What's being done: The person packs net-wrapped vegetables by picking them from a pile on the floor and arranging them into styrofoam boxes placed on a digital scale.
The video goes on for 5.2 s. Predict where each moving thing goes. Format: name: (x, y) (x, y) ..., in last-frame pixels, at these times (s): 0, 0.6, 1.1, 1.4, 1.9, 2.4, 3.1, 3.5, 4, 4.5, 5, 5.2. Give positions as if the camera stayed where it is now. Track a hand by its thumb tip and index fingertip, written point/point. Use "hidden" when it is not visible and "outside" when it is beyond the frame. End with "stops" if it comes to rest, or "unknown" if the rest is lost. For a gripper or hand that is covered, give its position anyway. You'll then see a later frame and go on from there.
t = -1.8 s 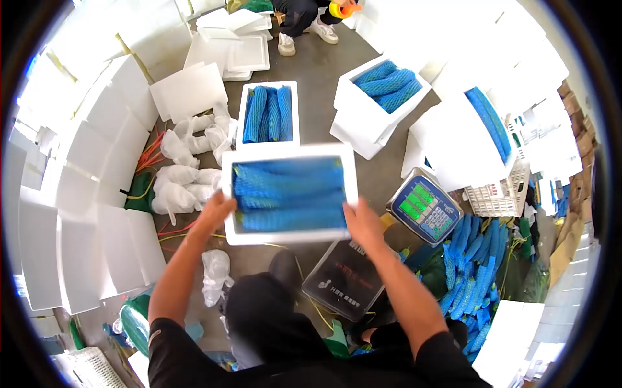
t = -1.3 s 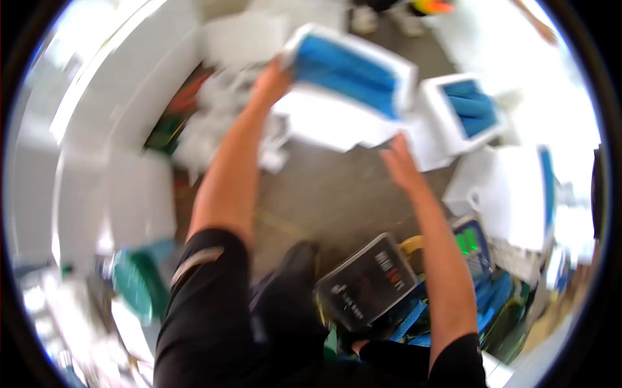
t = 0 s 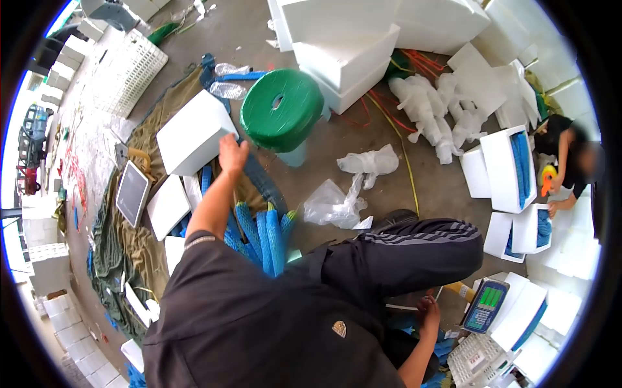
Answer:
white foam box: (194, 134) (200, 137) (207, 149) (251, 112) (560, 319) (493, 288) (431, 287) (442, 294) (433, 303) (437, 324) (428, 305) (429, 304)
white plastic-wrapped ice bottle: (369, 162) (369, 162) (369, 162) (369, 162) (369, 162) (380, 160) (370, 155) (484, 178) hidden hidden hidden hidden
left hand: (245, 142)/(233, 134) (221, 163)/(212, 150) (196, 140)/(191, 139) (218, 103)/(218, 96) (530, 285)/(547, 284) (384, 171)/(380, 149) (368, 168)/(368, 153) (476, 184)/(495, 172) (422, 286)/(429, 294) (401, 314)/(409, 309) (399, 292)/(410, 297) (400, 292)/(410, 298)
right hand: (429, 301)/(428, 295) (451, 329)/(454, 324) (464, 320)/(468, 313) (486, 291)/(501, 269) (524, 286)/(532, 284) (454, 347)/(472, 343) (396, 317)/(404, 314) (408, 308)/(418, 308) outside (346, 338)/(343, 339) (395, 326)/(398, 326) (415, 319)/(423, 318)

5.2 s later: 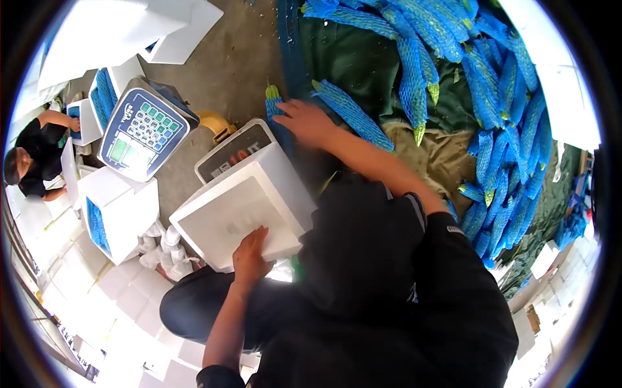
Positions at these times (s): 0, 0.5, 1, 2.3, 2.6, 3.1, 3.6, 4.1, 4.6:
white foam box: (243, 209) (244, 211) (240, 206) (230, 154) (238, 141) (252, 196) stops
gourd in blue net sleeve: (279, 118) (306, 122) (222, 193) (411, 208) (411, 208) (410, 201) (431, 222) (467, 180) (264, 101)
gourd in blue net sleeve: (352, 114) (352, 114) (352, 114) (389, 132) (428, 192) (434, 209) stops
left hand: (271, 255)/(265, 230) (268, 253)/(264, 230) (274, 246)/(261, 222) (254, 190)/(240, 167) (251, 196)/(235, 170) (253, 205)/(233, 177) (255, 218)/(231, 189) (320, 180)/(259, 133) (289, 165)/(292, 93)
right hand: (291, 127)/(277, 116) (336, 93)/(327, 85) (292, 209)/(282, 169) (405, 161)/(409, 145) (433, 221)/(441, 205) (405, 220)/(415, 211) (433, 240)/(442, 228) (448, 194)/(466, 176) (413, 134)/(423, 90)

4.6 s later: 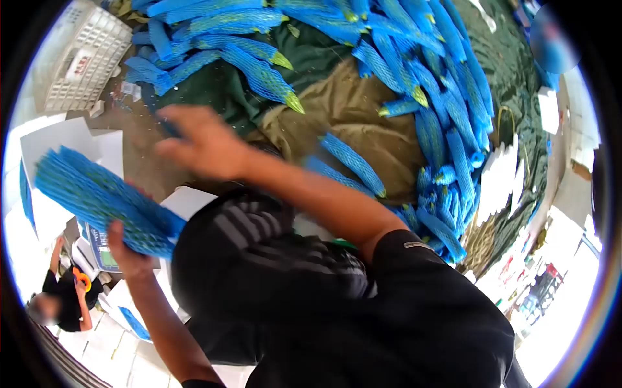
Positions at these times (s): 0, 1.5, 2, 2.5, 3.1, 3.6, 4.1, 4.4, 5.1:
gourd in blue net sleeve: (102, 202) (198, 244) (190, 237) (193, 237) (186, 242) stops
gourd in blue net sleeve: (262, 78) (227, 57) (299, 127) (299, 127) hidden hidden hidden hidden hidden
gourd in blue net sleeve: (190, 68) (190, 68) (190, 68) (187, 92) (144, 95) (149, 102) (236, 136) (204, 114) (151, 250)
left hand: (114, 221)/(122, 183) (211, 258)/(184, 242) (198, 253)/(174, 231) (207, 245)/(188, 227) (206, 244)/(190, 226) (204, 245)/(190, 226) (202, 241)/(183, 225) (194, 251)/(168, 237) (153, 271)/(139, 242)
right hand: (165, 152)/(168, 113) (261, 76)/(269, 58) (298, 87)/(291, 71) (203, 94)/(202, 76) (154, 100)/(151, 82) (160, 106)/(158, 88) (254, 151)/(258, 126) (233, 161)/(233, 130) (167, 275)/(164, 262)

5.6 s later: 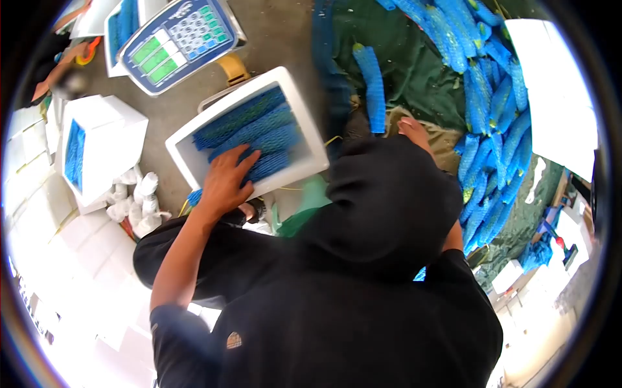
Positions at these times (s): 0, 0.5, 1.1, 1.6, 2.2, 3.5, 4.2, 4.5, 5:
gourd in blue net sleeve: (248, 173) (247, 176) (264, 165) (260, 167) (261, 163) hidden hidden hidden hidden
gourd in blue net sleeve: (370, 87) (361, 71) (340, 117) (278, 140) (291, 162) (226, 183) hidden hidden hidden
left hand: (248, 183)/(249, 149) (240, 191)/(235, 171) (260, 176)/(254, 145) (279, 170)/(276, 145) (283, 163)/(276, 146) (288, 188)/(287, 163) (295, 152)/(296, 134) (301, 164)/(295, 142) (287, 174)/(279, 150)
right hand: (396, 121)/(398, 119) (370, 100)/(381, 94) (384, 144)/(382, 148) (405, 118)/(406, 114) (427, 99)/(425, 82) (227, 168)/(226, 142) (412, 198)/(413, 192) (425, 189)/(430, 189) (455, 162)/(463, 159)

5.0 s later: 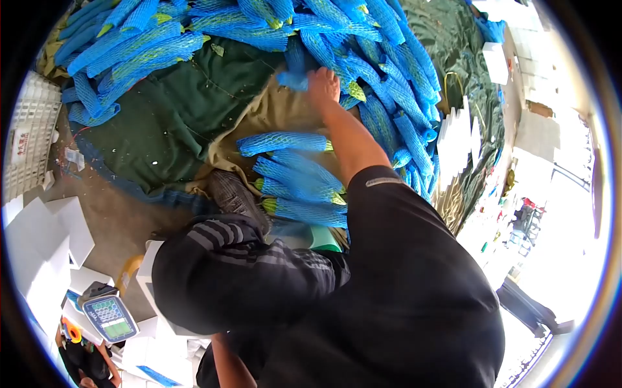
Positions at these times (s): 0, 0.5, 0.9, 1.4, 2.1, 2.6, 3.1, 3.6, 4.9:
gourd in blue net sleeve: (296, 80) (210, 116) (100, 224) (138, 281) (164, 321) (178, 310) (183, 323) hidden hidden
pair of gourds in blue net sleeves: hidden (336, 68) (336, 68) (343, 73) (334, 152) (283, 210) outside (182, 340) (170, 306)
left hand: (214, 298)/(197, 290) (152, 226)/(120, 186) (132, 251)/(110, 244) (190, 319)/(166, 306) (181, 336)/(172, 330) (194, 312)/(176, 313) (224, 311)/(186, 313) (219, 315)/(197, 319) (191, 318)/(173, 319)
right hand: (309, 89)/(312, 76) (205, 156)/(198, 117) (366, 80)/(378, 67) (362, 105)/(364, 85) (362, 98)/(328, 91) (289, 135)/(263, 116) outside (192, 324)/(179, 331) (205, 359)/(185, 355)

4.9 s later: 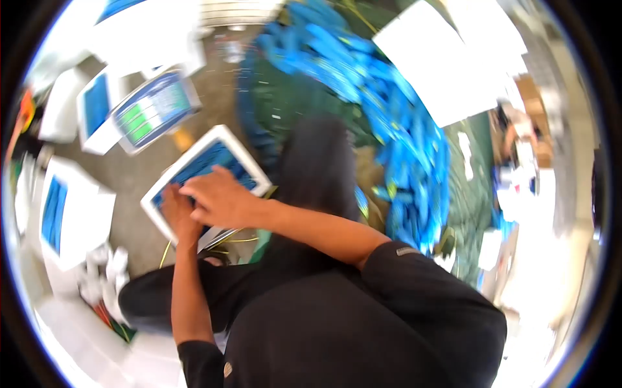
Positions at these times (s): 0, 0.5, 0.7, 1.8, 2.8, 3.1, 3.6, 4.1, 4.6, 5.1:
pair of gourds in blue net sleeves: (206, 170) (203, 184) (196, 182) stops
gourd in blue net sleeve: hidden (415, 243) (415, 243) (380, 200) (402, 203) (418, 191) (449, 185) (334, 125) (190, 216) (195, 228)
gourd in blue net sleeve: hidden hidden hidden hidden (383, 211) (384, 192) (411, 175) (151, 205) (121, 260) (123, 250)
left hand: (200, 198)/(179, 184) (242, 190)/(230, 168) (241, 193)/(231, 170) (217, 211)/(207, 197) (222, 179)/(218, 164) (285, 141)/(285, 116) (410, 206)/(399, 190) (167, 220)/(165, 207) (126, 264)/(131, 253) (128, 257)/(135, 248)
right hand: (198, 216)/(188, 192) (346, 187)/(349, 183) (345, 216)/(349, 215) (369, 216)/(374, 206) (391, 204)/(392, 200) (419, 184)/(407, 178) (460, 172)/(440, 158) (349, 79)/(315, 67) (208, 213)/(190, 203) (213, 226)/(197, 213)

